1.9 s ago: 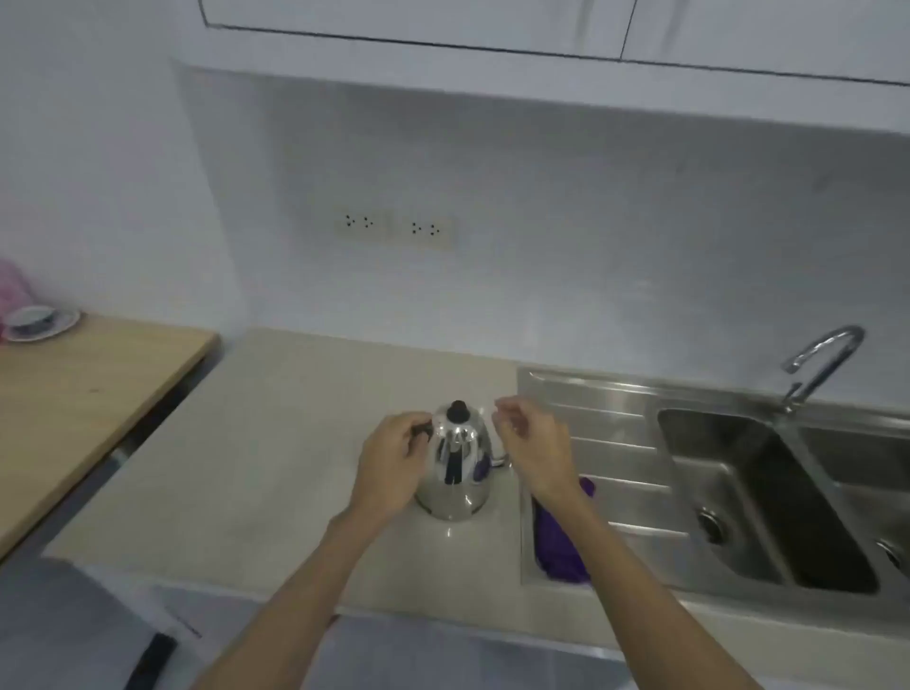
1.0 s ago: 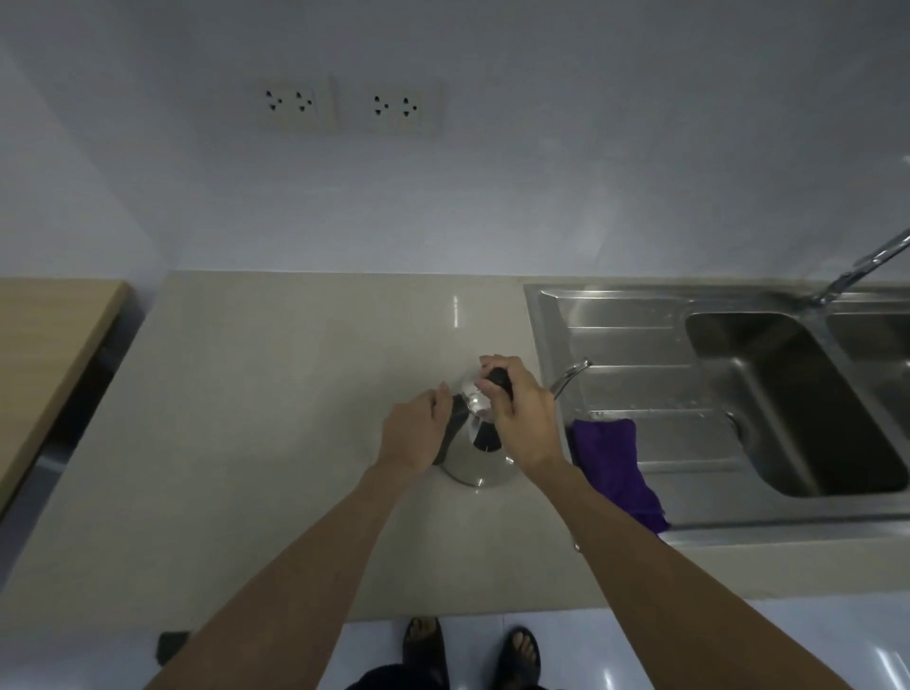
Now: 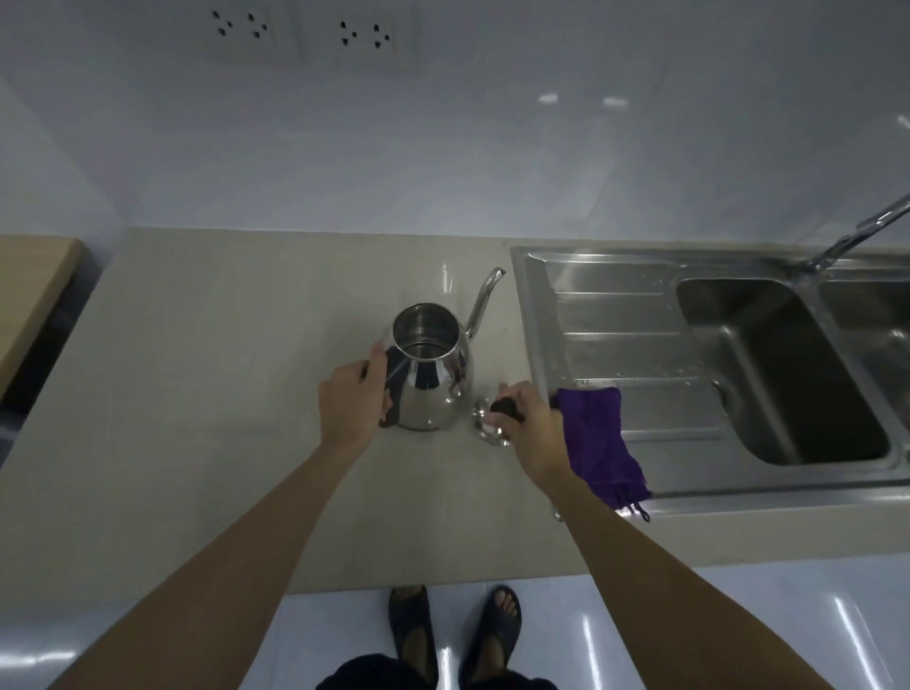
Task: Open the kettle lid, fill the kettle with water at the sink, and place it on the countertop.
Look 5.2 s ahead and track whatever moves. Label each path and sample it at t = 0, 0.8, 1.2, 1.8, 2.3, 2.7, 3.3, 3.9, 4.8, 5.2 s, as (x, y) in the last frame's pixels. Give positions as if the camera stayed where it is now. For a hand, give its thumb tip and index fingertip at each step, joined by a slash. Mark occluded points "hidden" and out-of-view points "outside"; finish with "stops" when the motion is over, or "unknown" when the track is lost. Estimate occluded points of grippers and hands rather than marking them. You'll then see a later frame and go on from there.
stainless steel gooseneck kettle: (428, 374) (571, 305) (797, 303) (860, 287) (853, 285) (831, 286) (849, 282) (852, 282) (836, 279) (834, 274)
steel kettle lid with black knob: (498, 417) (488, 446) stops
chrome faucet lever: (839, 253) (839, 253) (839, 253) (839, 253) (819, 246) (828, 247) (846, 240) (841, 234) (836, 241) (820, 239)
left hand: (375, 343)/(382, 396) (537, 260)/(533, 320) (759, 251)/(765, 304) (825, 242)/(825, 289) (811, 242)/(819, 286) (799, 228)/(801, 263) (805, 239)/(810, 280) (804, 244)/(819, 282) (797, 234)/(801, 272) (796, 231)/(801, 268)
right hand: (484, 417)/(499, 403) (646, 309)/(631, 311) (849, 275)/(832, 276) (853, 276)/(852, 232) (825, 261)/(803, 229) (839, 275)/(810, 264) (853, 270)/(821, 258) (853, 273)/(821, 264) (848, 274)/(817, 262) (827, 255)/(811, 241)

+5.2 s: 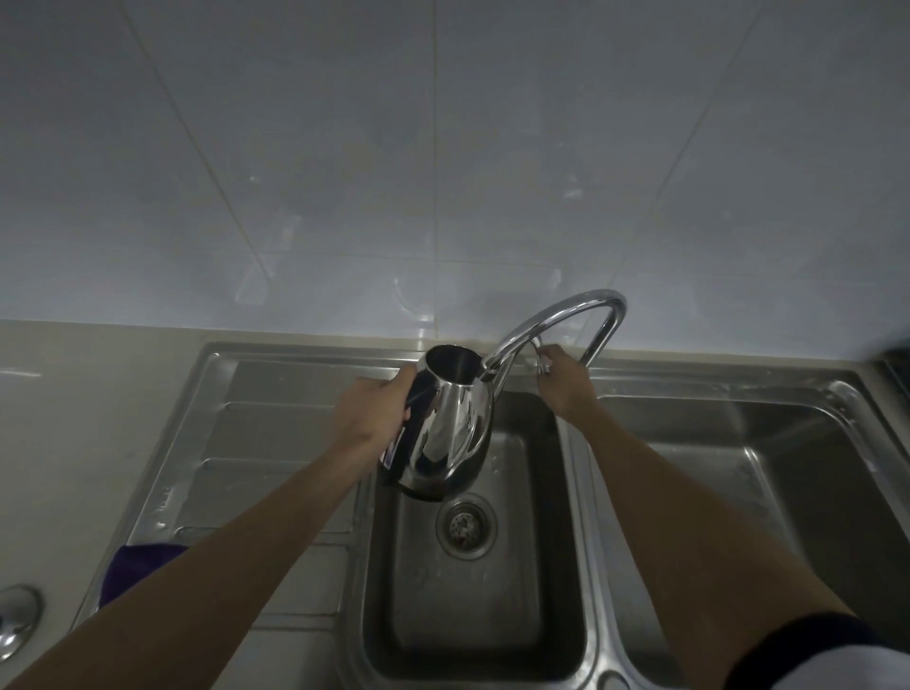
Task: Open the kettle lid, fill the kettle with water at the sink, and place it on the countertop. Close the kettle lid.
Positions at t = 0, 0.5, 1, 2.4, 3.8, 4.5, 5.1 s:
stainless steel gooseneck kettle: (444, 428) (446, 429) (438, 432) outside outside outside outside
steel kettle lid with black knob: (13, 620) (13, 620) (13, 620) (13, 620) outside outside outside
left hand: (410, 365)/(409, 416) (412, 369)/(410, 421) (398, 372)/(395, 429) outside outside outside outside
right hand: (546, 377)/(540, 355) (534, 357)/(540, 336) (538, 362)/(547, 343) (11, 476)/outside outside outside outside

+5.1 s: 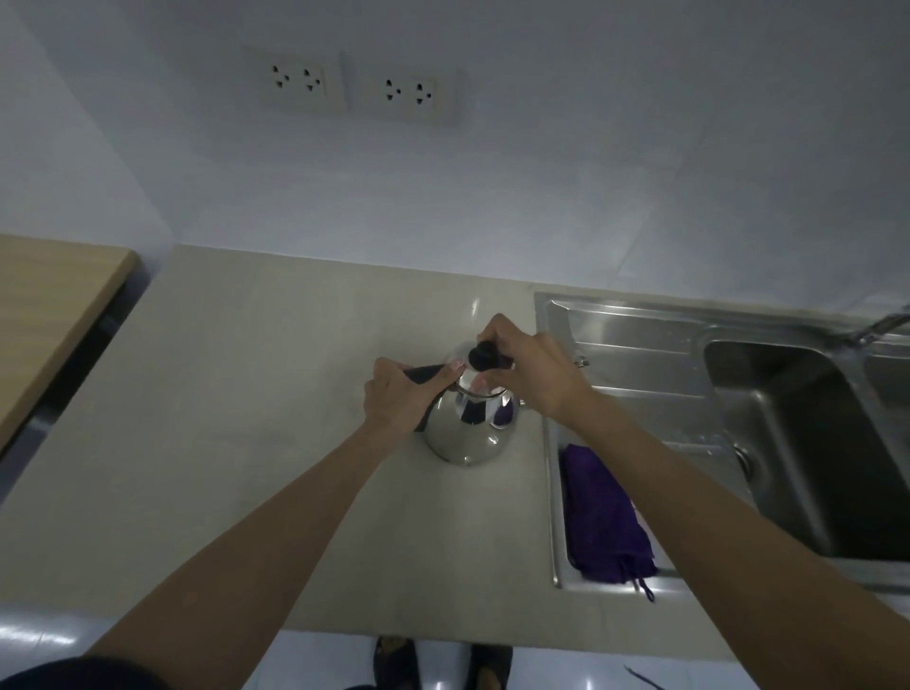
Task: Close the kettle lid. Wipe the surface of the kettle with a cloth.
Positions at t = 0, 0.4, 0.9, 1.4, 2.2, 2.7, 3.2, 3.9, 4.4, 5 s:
purple cloth: (604, 519) (604, 519) (604, 519) (600, 502) (510, 392) (504, 402) (507, 388) (505, 401) (492, 398) (490, 412)
left hand: (461, 361)/(410, 372) (463, 364)/(413, 375) (453, 367)/(413, 374) (542, 508)/(559, 474) (420, 380)/(411, 351) (424, 379)/(436, 369) (416, 395)/(422, 369) (418, 395)/(428, 366) (427, 421)/(431, 389) (472, 339)/(471, 349)
right hand: (478, 381)/(491, 346) (475, 391)/(490, 348) (470, 385)/(488, 347) (574, 497)/(599, 463) (525, 386)/(514, 335) (521, 390)/(499, 351) (490, 418)/(459, 385) (506, 388)/(502, 350) (493, 421)/(478, 378) (487, 430)/(466, 416)

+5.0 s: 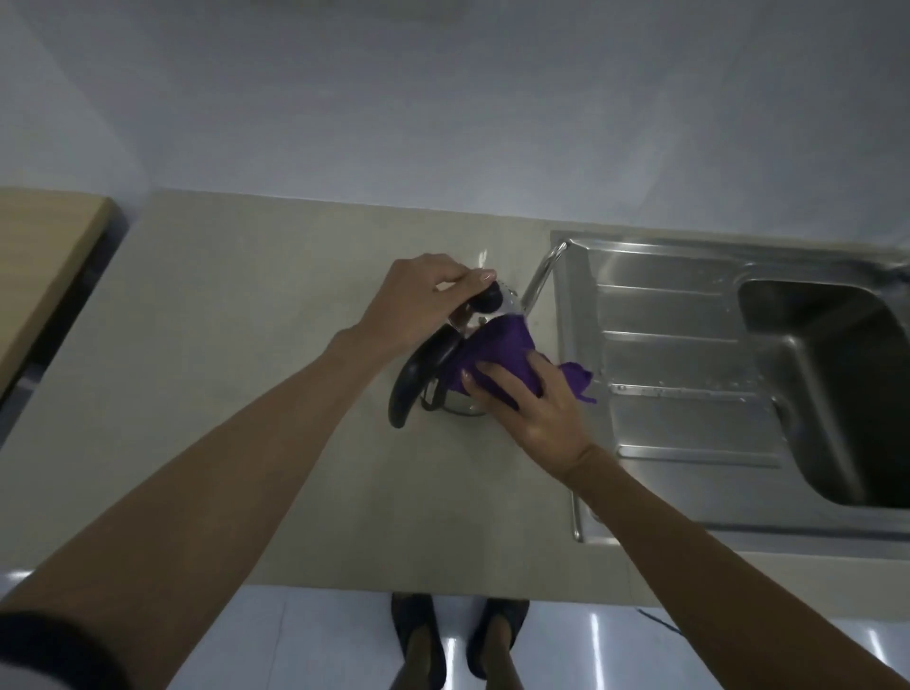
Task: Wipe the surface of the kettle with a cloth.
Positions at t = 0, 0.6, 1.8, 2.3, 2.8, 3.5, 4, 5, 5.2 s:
purple cloth: (505, 360) (519, 361) (490, 411) (470, 402) (505, 360) (515, 384) (517, 412) (475, 426) (513, 409)
left hand: (485, 275)/(483, 288) (489, 271)/(481, 297) (488, 272)/(489, 292) (484, 267)/(483, 284) (486, 268)/(484, 283) (489, 315)/(489, 295) (487, 321)/(489, 297) (501, 319)/(492, 298) (501, 319)/(492, 298)
right hand: (502, 380)/(478, 364) (492, 379)/(464, 370) (475, 434)/(491, 388) (466, 413)/(506, 377) (490, 384)/(525, 333) (538, 376)/(546, 332) (541, 398)/(528, 381) (511, 408)/(511, 402) (532, 392)/(520, 379)

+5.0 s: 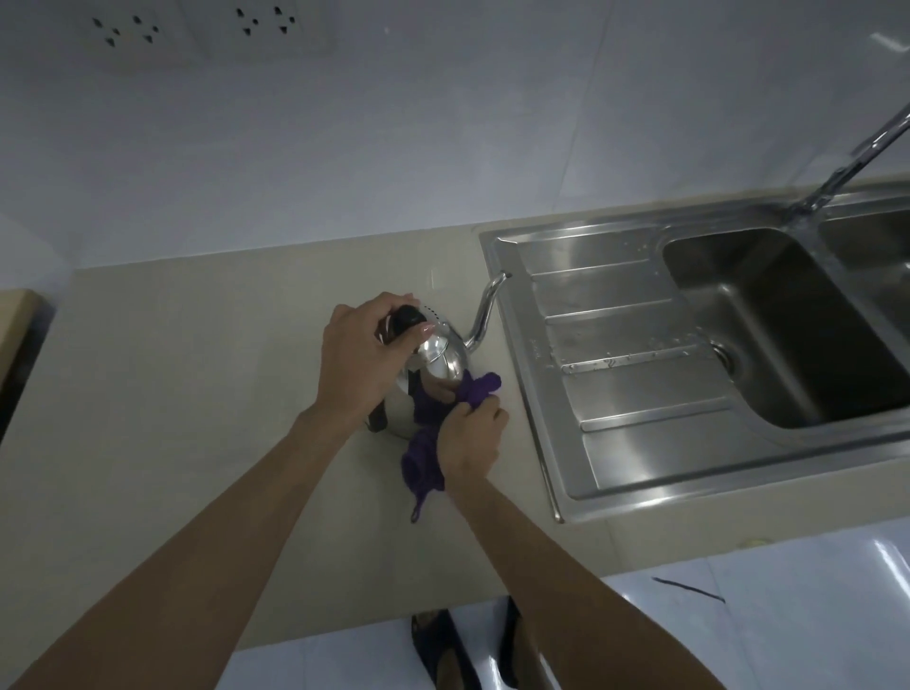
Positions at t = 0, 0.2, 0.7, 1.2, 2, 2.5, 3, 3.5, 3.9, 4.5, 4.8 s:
stainless steel gooseneck kettle: (419, 381) (420, 385) (417, 387) (423, 384) (419, 383) (420, 383) (420, 380) (411, 411) (404, 414) (391, 402) (395, 401)
steel kettle lid with black knob: (414, 331) (414, 331) (414, 331) (414, 331) (414, 331) (414, 331) (414, 331) (398, 360) (385, 362) (378, 352) (379, 351)
purple cloth: (438, 434) (472, 409) (463, 372) (507, 302) (509, 327) (481, 374) (479, 393) (523, 298) (452, 375) (447, 392) (472, 435)
left hand: (430, 326)/(419, 308) (430, 326)/(419, 307) (427, 326)/(418, 302) (425, 325)/(417, 301) (428, 322)/(417, 297) (427, 324)/(417, 295) (428, 324)/(421, 297) (409, 376)/(423, 331) (387, 368)/(371, 332) (376, 358)/(371, 318) (376, 356)/(373, 319)
right hand: (469, 409)/(469, 403) (486, 389)/(472, 379) (479, 376)/(474, 337) (497, 326)/(476, 285) (497, 360)/(467, 337) (487, 350)/(476, 333) (487, 377)/(467, 370) (528, 269)/(497, 254) (431, 344)/(402, 341) (452, 412)/(437, 388) (467, 442)/(455, 422)

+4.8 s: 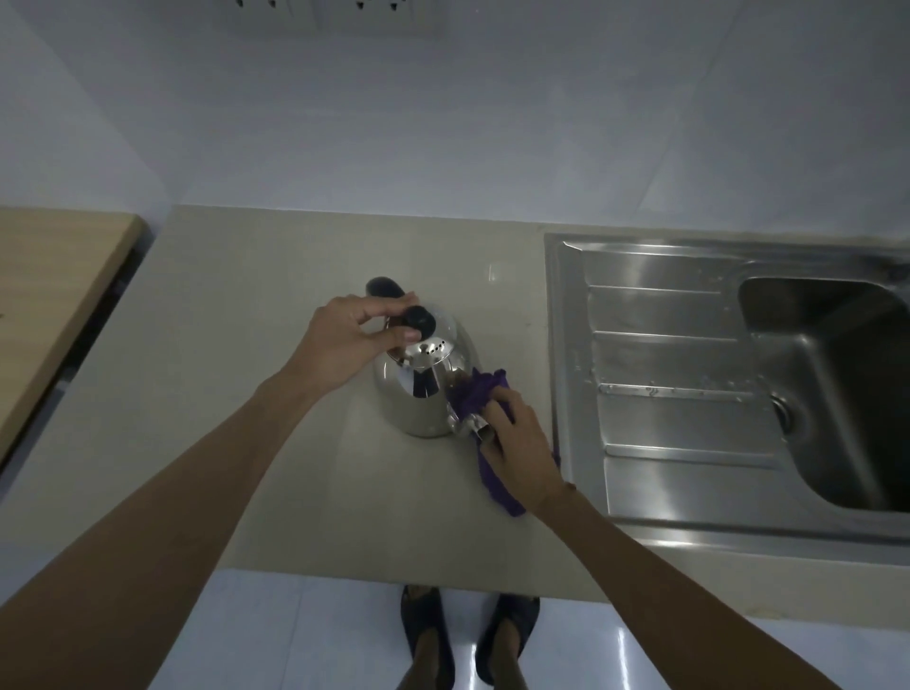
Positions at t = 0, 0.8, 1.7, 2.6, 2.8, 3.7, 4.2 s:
steel kettle lid with black knob: (418, 331) (418, 335) (415, 339) (405, 336) (405, 340) stops
purple cloth: (493, 431) (471, 383) (474, 354) (492, 349) (452, 339) (448, 430) (465, 400)
left hand: (416, 336)/(420, 299) (426, 342)/(425, 299) (419, 353)/(430, 306) (403, 353)/(406, 301) (405, 355)/(414, 300) (407, 361)/(407, 309) (421, 366)/(409, 309)
right hand: (487, 437)/(480, 415) (474, 365)/(469, 327) (488, 336)/(493, 296) (496, 346)/(487, 313) (462, 362)/(449, 327) (471, 398)/(466, 381) (477, 360)/(471, 347)

